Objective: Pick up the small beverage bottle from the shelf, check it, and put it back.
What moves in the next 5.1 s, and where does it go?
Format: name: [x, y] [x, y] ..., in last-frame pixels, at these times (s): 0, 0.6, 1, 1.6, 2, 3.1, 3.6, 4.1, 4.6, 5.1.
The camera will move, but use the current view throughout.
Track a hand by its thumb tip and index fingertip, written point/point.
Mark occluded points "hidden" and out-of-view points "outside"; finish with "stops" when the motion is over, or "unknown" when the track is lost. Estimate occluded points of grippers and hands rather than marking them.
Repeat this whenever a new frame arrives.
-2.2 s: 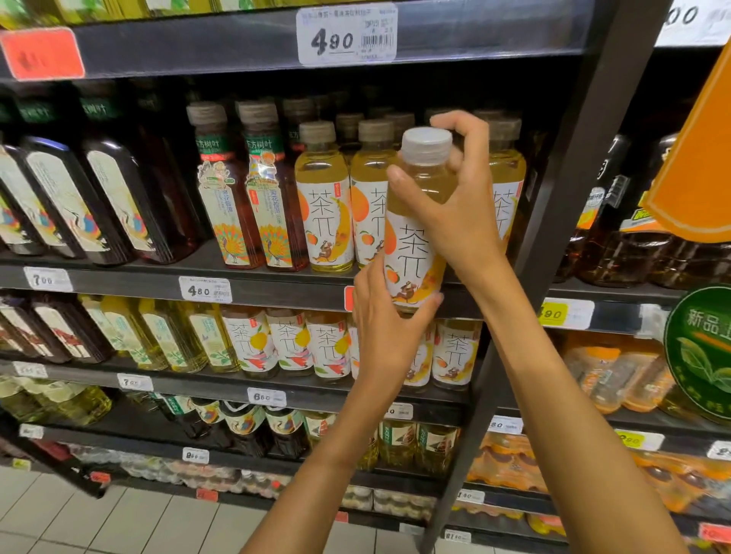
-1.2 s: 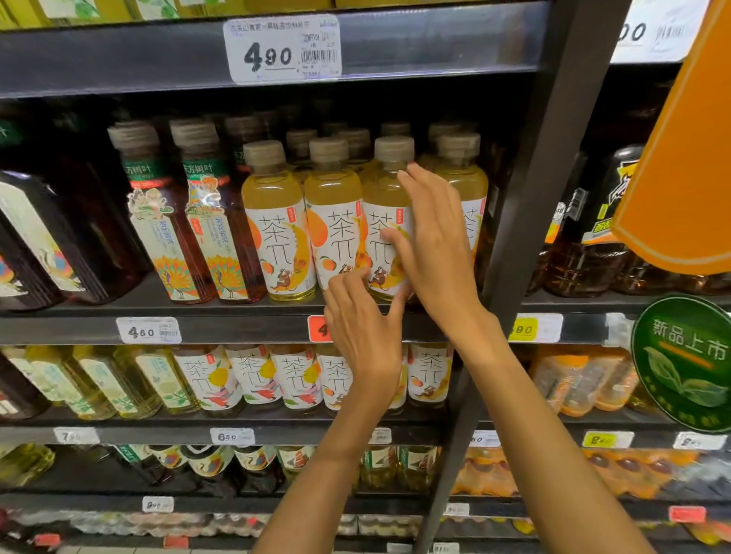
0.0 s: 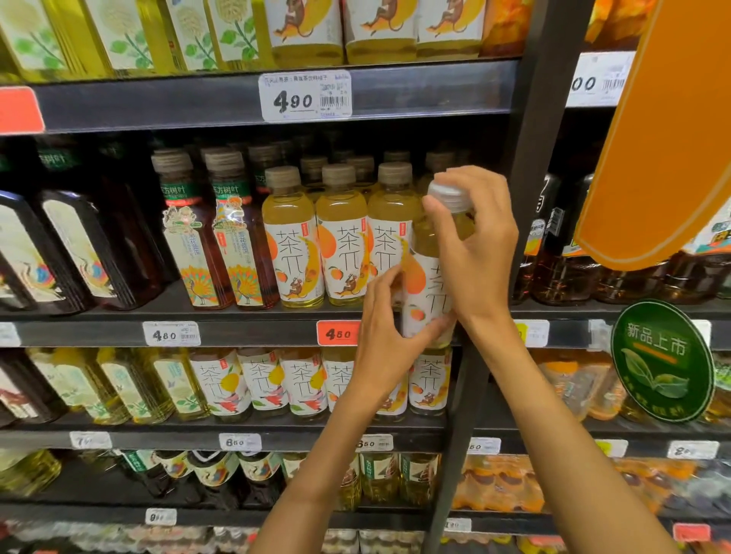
yellow tea bottle with white peach label: [437, 266] [404, 351] [393, 357] [408, 359] [397, 351] hidden [390, 345] [386, 329] [389, 333] [409, 352]
left hand: [448, 318]/[407, 263] [404, 366]/[405, 331] [356, 338]/[437, 361] [370, 342]/[438, 362] [383, 353]/[410, 347] unknown
right hand: [433, 196]/[438, 181] [406, 233]/[389, 228] [404, 221]/[357, 243] [419, 218]/[370, 241] [410, 223]/[377, 243] unknown

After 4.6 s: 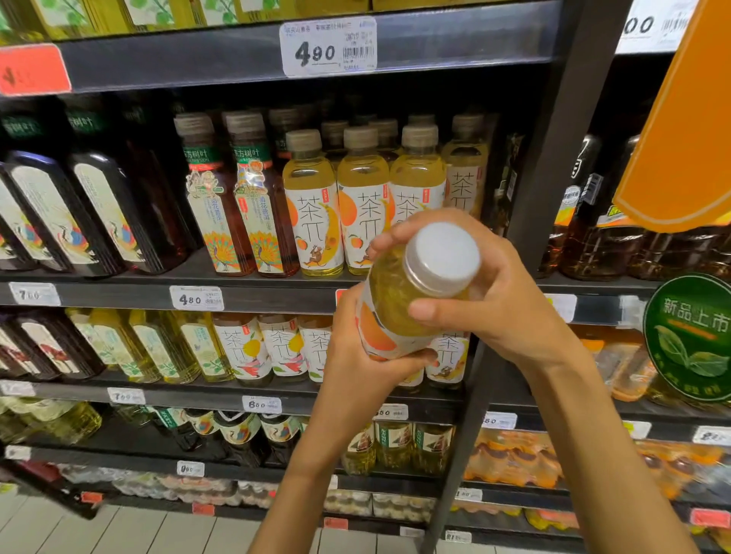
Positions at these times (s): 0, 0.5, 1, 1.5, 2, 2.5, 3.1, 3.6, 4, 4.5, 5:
yellow tea bottle with white peach label: [409, 297] [430, 314] [413, 311] [405, 314] [403, 312] [408, 317] [409, 323] [410, 313] [405, 284] [409, 287] [419, 300]
left hand: [438, 357]/[390, 281] [441, 384]/[437, 322] [397, 326]/[432, 303] [367, 306]/[413, 294] [368, 310]/[407, 300] [365, 315]/[411, 303] [376, 323]/[445, 338] [413, 350]/[426, 351] [419, 338]/[402, 291] [432, 339]/[392, 267] [437, 358]/[419, 298]
right hand: [401, 300]/[387, 229] [443, 204]/[404, 207] [436, 177]/[398, 199] [411, 190]/[387, 208] [402, 192]/[381, 212] [411, 191]/[384, 220] [402, 221]/[376, 233] [405, 216]/[387, 218] [408, 190]/[401, 171] [378, 299]/[378, 244] [425, 219]/[393, 206]

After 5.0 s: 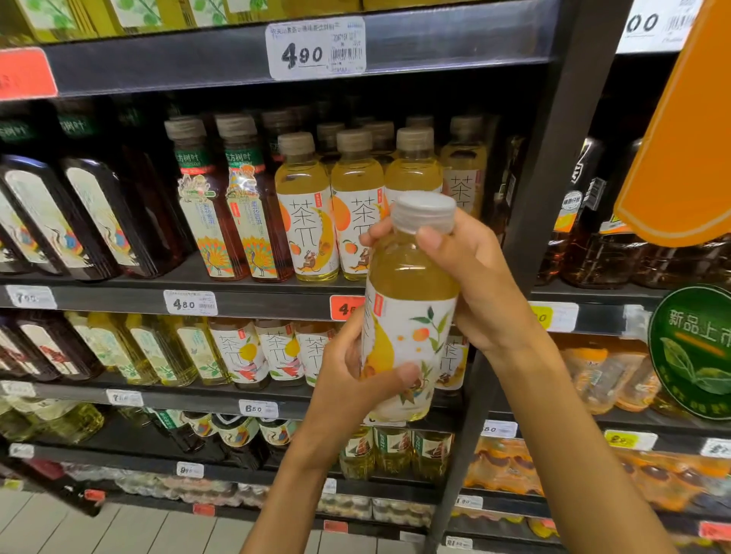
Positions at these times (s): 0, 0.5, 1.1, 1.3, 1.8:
yellow tea bottle with white peach label: [408, 312] [404, 310] [414, 290] [419, 262] [452, 229]
left hand: [427, 372]/[410, 309] [377, 316]/[400, 304] [399, 307]/[408, 287] [453, 316]/[418, 267] [441, 284]/[423, 237]
right hand: [412, 229]/[382, 214] [417, 207]/[390, 219] [411, 168]/[401, 184] [413, 142]/[415, 149] [444, 150]/[459, 126]

